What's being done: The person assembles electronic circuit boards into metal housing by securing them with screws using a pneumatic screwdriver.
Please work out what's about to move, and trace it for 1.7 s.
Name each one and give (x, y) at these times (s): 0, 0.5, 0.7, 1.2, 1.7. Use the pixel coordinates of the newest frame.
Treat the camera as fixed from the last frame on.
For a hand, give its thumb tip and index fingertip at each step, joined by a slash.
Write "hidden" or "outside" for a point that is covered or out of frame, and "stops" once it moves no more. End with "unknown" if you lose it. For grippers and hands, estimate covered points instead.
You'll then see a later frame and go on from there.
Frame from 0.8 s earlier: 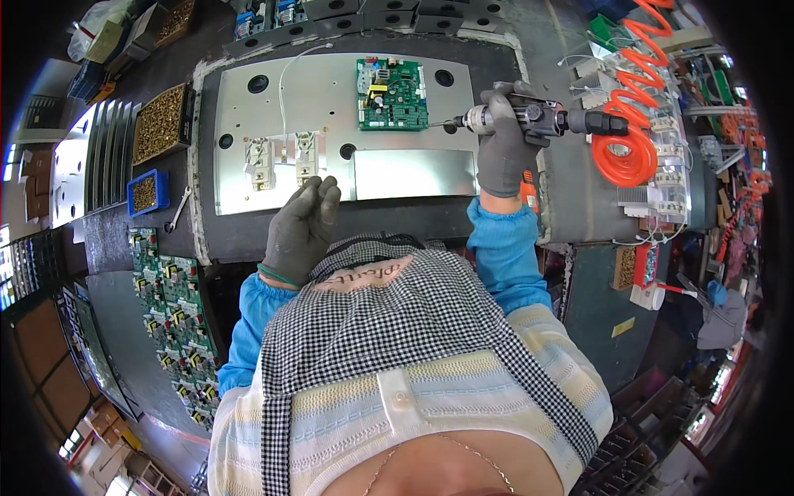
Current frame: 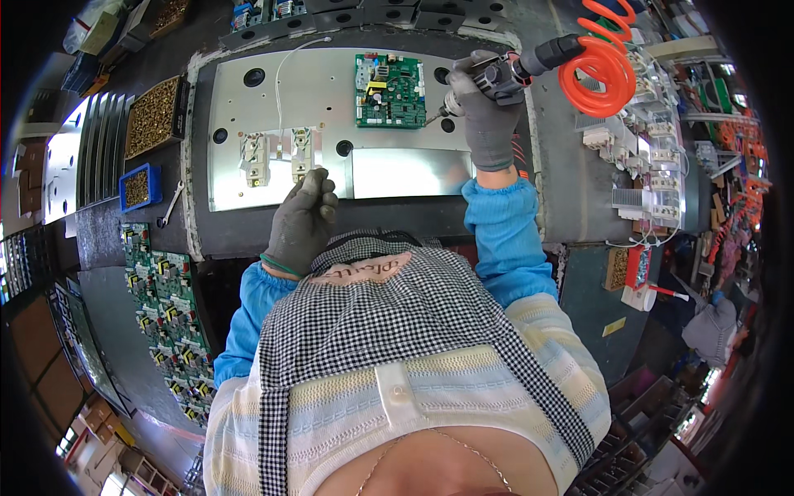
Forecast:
pneumatic screwdriver with orange coiled hose: (499, 79) (500, 127) (501, 129) (497, 77) outside
small brass screw: hidden (345, 178) (345, 172) (325, 122) (352, 49)
left hand: (308, 174)/(325, 173) (329, 167)/(351, 176) (323, 168)/(342, 179) (290, 164)/(309, 164) (190, 198)/(192, 189)
right hand: (455, 76)/(474, 54) (495, 116)/(498, 63) (494, 117)/(498, 66) (470, 57)/(468, 38) outside

